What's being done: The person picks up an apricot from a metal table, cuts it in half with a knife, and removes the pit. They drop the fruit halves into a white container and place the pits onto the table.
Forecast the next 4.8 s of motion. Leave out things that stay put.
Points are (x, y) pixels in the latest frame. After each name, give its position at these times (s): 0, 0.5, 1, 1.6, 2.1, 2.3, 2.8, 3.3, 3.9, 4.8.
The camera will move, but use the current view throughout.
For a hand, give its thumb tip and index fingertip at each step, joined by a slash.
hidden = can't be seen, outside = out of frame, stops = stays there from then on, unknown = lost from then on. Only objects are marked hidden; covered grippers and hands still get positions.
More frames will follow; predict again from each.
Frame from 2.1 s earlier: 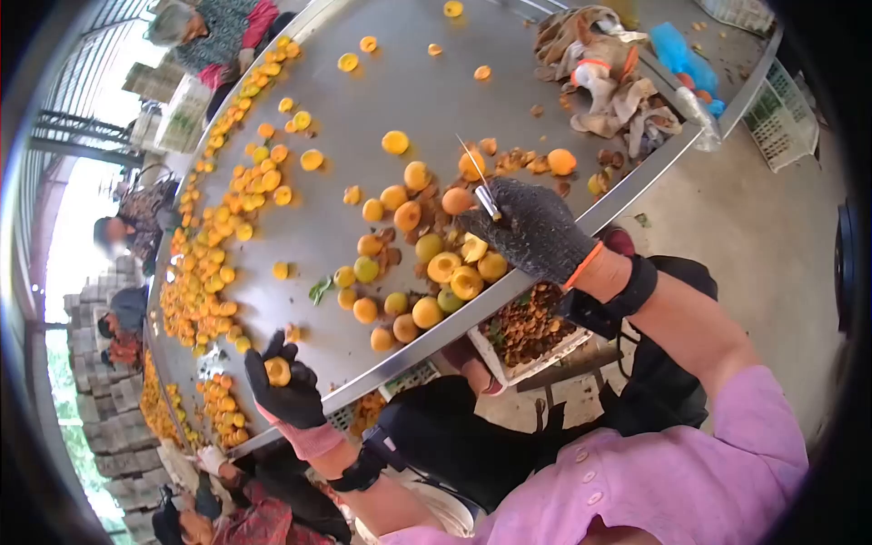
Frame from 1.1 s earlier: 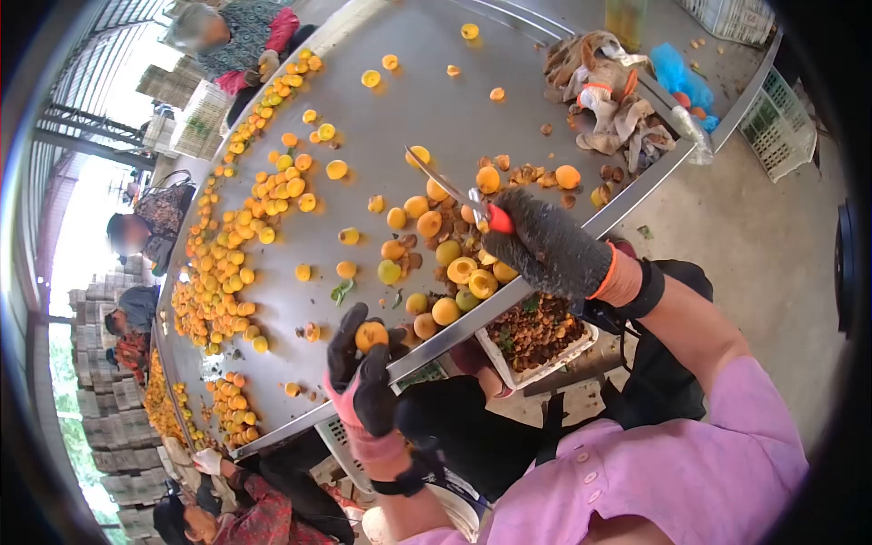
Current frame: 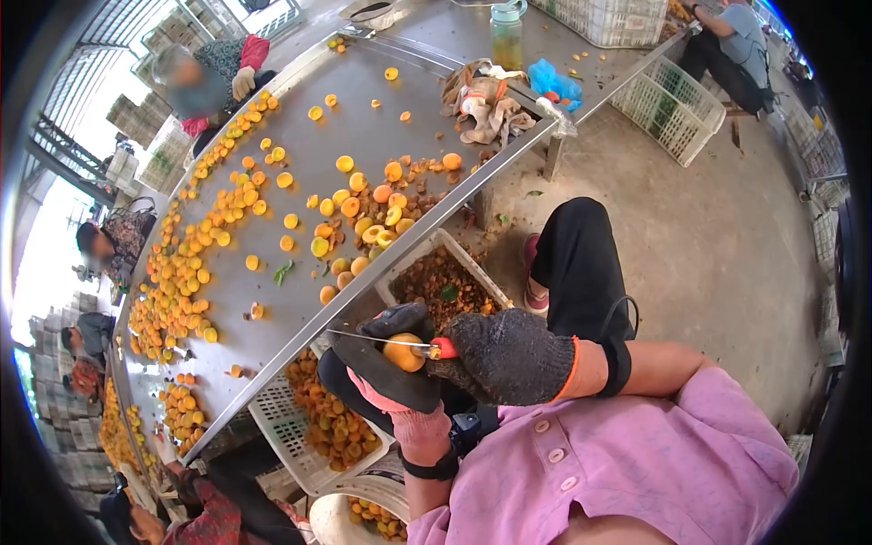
red-handled pitting knife: (425, 347) (398, 313) (437, 312) (436, 281) (436, 286) (435, 286) (422, 292) (414, 233) (351, 160) (376, 180)
orange apricot: (405, 352) (381, 336) (401, 294) (406, 271) (405, 283) (404, 286) (392, 293) (406, 300) (357, 211) (320, 228)
left hand: (334, 334)/(381, 301) (352, 314)/(339, 282) (327, 270)/(413, 264) (402, 263)/(403, 250) (408, 284)/(399, 266) (414, 294)/(375, 258) (404, 281)/(387, 262) (421, 302)/(376, 258) (352, 181)/(359, 171) (327, 213)/(311, 197)
right hand: (447, 382)/(448, 353) (430, 368)/(398, 333) (454, 346)/(456, 325) (448, 316)/(436, 299) (454, 325)/(451, 312) (458, 324)/(455, 311) (445, 319)/(442, 294) (437, 306)/(433, 253) (354, 184)/(358, 171) (346, 202)/(346, 191)

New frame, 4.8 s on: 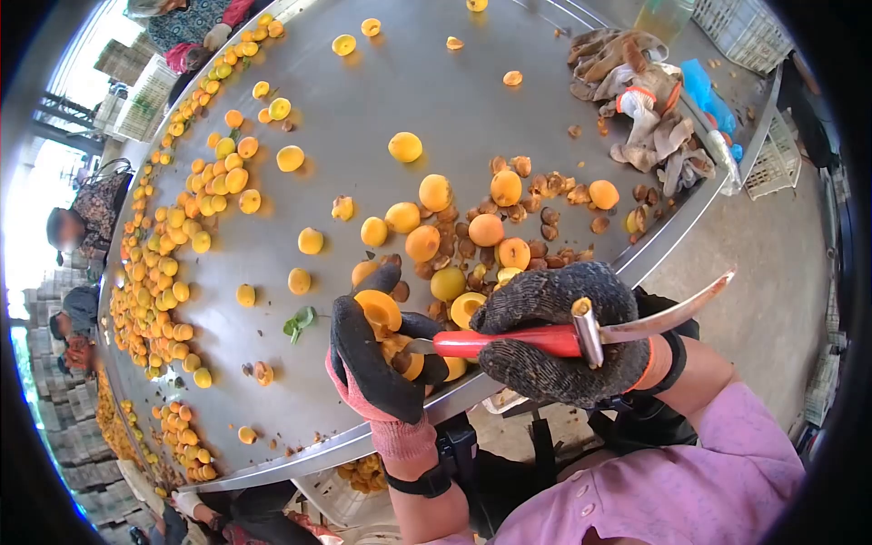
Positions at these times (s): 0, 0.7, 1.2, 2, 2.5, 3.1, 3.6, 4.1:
red-handled pitting knife: (586, 335) (618, 320) (568, 284) (480, 388) (498, 386) (489, 389) (488, 376) (484, 326)
orange apricot: (390, 334) (446, 327) (448, 321) (401, 293) (417, 290) (410, 292) (421, 334) (342, 360)
left hand: (409, 316)/(369, 270) (448, 302)/(438, 267) (444, 317)/(429, 277) (383, 281)/(403, 265) (385, 270)/(416, 269) (380, 275)/(411, 278) (437, 315)/(414, 295) (302, 347)/(334, 313)
right hand: (497, 365)/(494, 329) (553, 352)/(538, 317) (506, 328)/(515, 310) (482, 370)/(459, 341) (485, 384)/(466, 347) (479, 381)/(459, 350) (467, 377)/(449, 345) (461, 341)/(460, 315)

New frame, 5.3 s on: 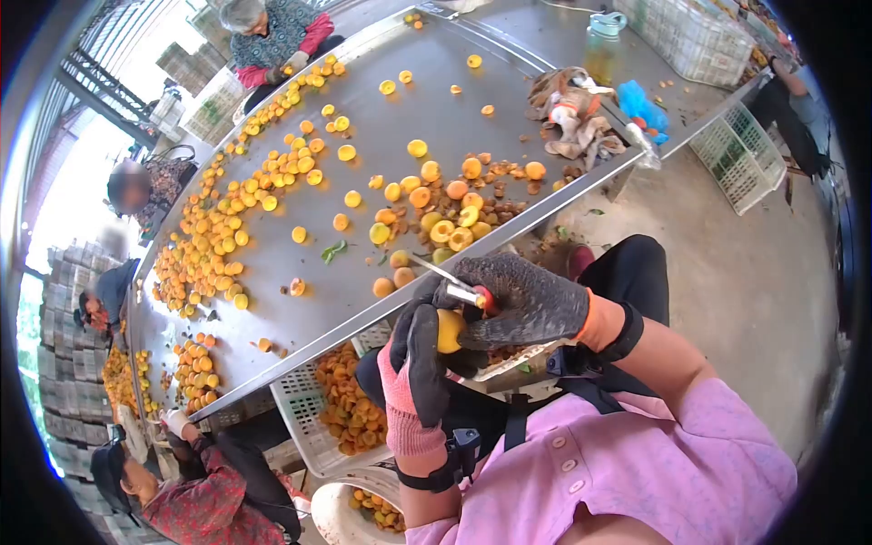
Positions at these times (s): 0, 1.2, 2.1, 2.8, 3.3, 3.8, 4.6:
red-handled pitting knife: (463, 290) (553, 307) (493, 364) (436, 356) (505, 348) (519, 327) (530, 304)
yellow apricot: (447, 331) (528, 345) (475, 365) (420, 375) (476, 325) (532, 304) (548, 278)
left hand: (448, 325)/(430, 288) (526, 342)/(501, 293) (406, 346)/(451, 306) (332, 371)/(382, 314) (349, 314)/(438, 255) (429, 284)/(485, 243) (518, 302)/(492, 247)
right hand: (466, 330)/(447, 291) (578, 332)/(562, 317) (500, 397)/(513, 374) (456, 392)/(452, 364) (515, 389)/(521, 354) (530, 375)/(522, 347) (540, 344)/(535, 318)

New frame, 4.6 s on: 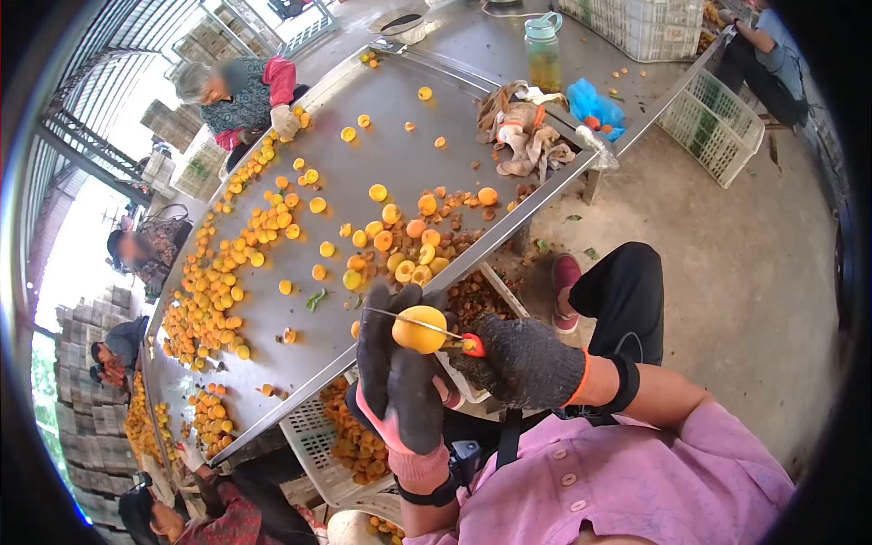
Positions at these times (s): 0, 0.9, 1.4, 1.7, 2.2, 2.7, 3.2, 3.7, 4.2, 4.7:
red-handled pitting knife: (458, 339) (407, 345) (380, 291) (384, 225) (377, 231) (388, 216) (524, 259) (502, 262) (494, 268) (492, 263)
yellow apricot: (420, 330) (366, 346) (342, 295) (331, 264) (382, 243) (351, 246) (339, 261) (336, 262) (336, 266) (343, 264)
left hand: (399, 351)/(392, 300) (379, 334)/(373, 315) (353, 291)/(336, 265) (309, 266)/(335, 238) (397, 251)/(379, 233) (325, 239)/(356, 226) (313, 250)/(344, 243) (309, 252)/(343, 244) (311, 256)/(341, 249) (318, 251)/(350, 247)
right hand: (471, 375)/(466, 352) (439, 368)/(421, 335) (397, 319)/(399, 295) (384, 273)/(381, 235) (375, 254)/(366, 229) (400, 236)/(398, 216) (495, 275)/(501, 261) (504, 286)/(511, 279) (482, 293)/(493, 286) (489, 285)/(501, 277)

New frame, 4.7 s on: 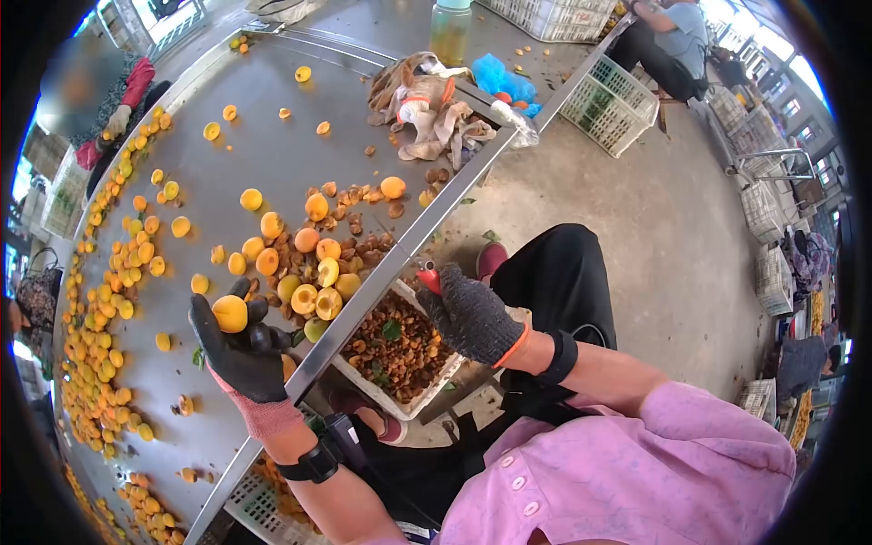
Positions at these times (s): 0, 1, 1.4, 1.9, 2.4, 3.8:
red-handled pitting knife: (425, 272) (414, 275) (390, 278) (244, 270) (265, 283) (286, 290)
yellow apricot: (229, 313) (235, 315) (234, 316) (226, 311) (216, 309) (245, 288)
left hand: (191, 303)/(233, 284) (214, 303)/(232, 282) (198, 306)/(243, 284) (191, 315)/(231, 281) (217, 306)/(221, 288) (241, 284)/(247, 274)
right hand: (426, 300)/(441, 288) (424, 303)/(420, 313) (409, 289)/(408, 323) (265, 301)/(260, 276) (289, 307)/(284, 280) (308, 311)/(308, 293)

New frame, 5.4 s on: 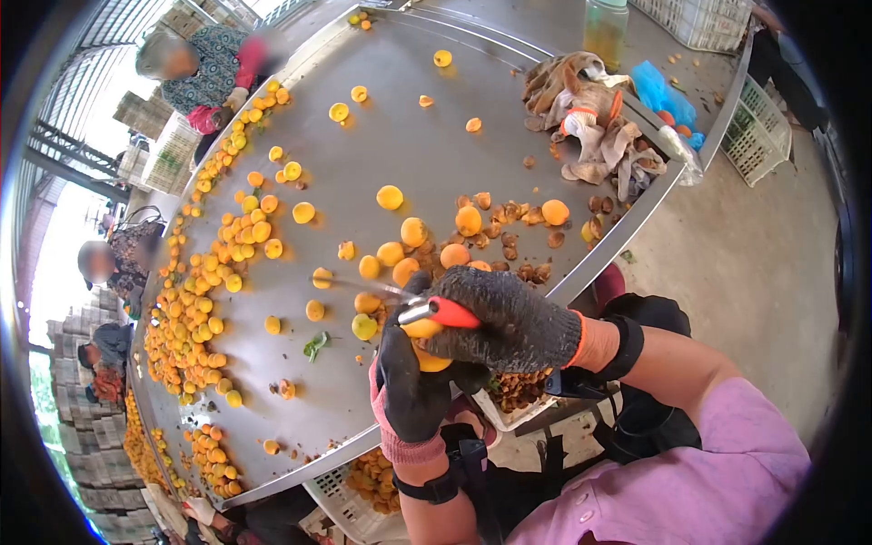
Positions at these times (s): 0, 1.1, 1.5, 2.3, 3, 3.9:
red-handled pitting knife: (422, 307) (567, 307) (570, 331) (522, 295) (513, 268) outside
yellow apricot: (428, 343) (400, 328) (399, 309) (415, 299) (317, 388) hidden
left hand: (447, 348)/(404, 310) (408, 318)/(384, 289) (420, 306)/(369, 284) (383, 293)/(404, 270) (286, 384)/(302, 355) (355, 503)/(362, 497)
right hand: (438, 353)/(423, 313) (493, 339)/(491, 321) (496, 331)/(495, 310) (469, 320)/(464, 295) (511, 325)/(501, 311) outside

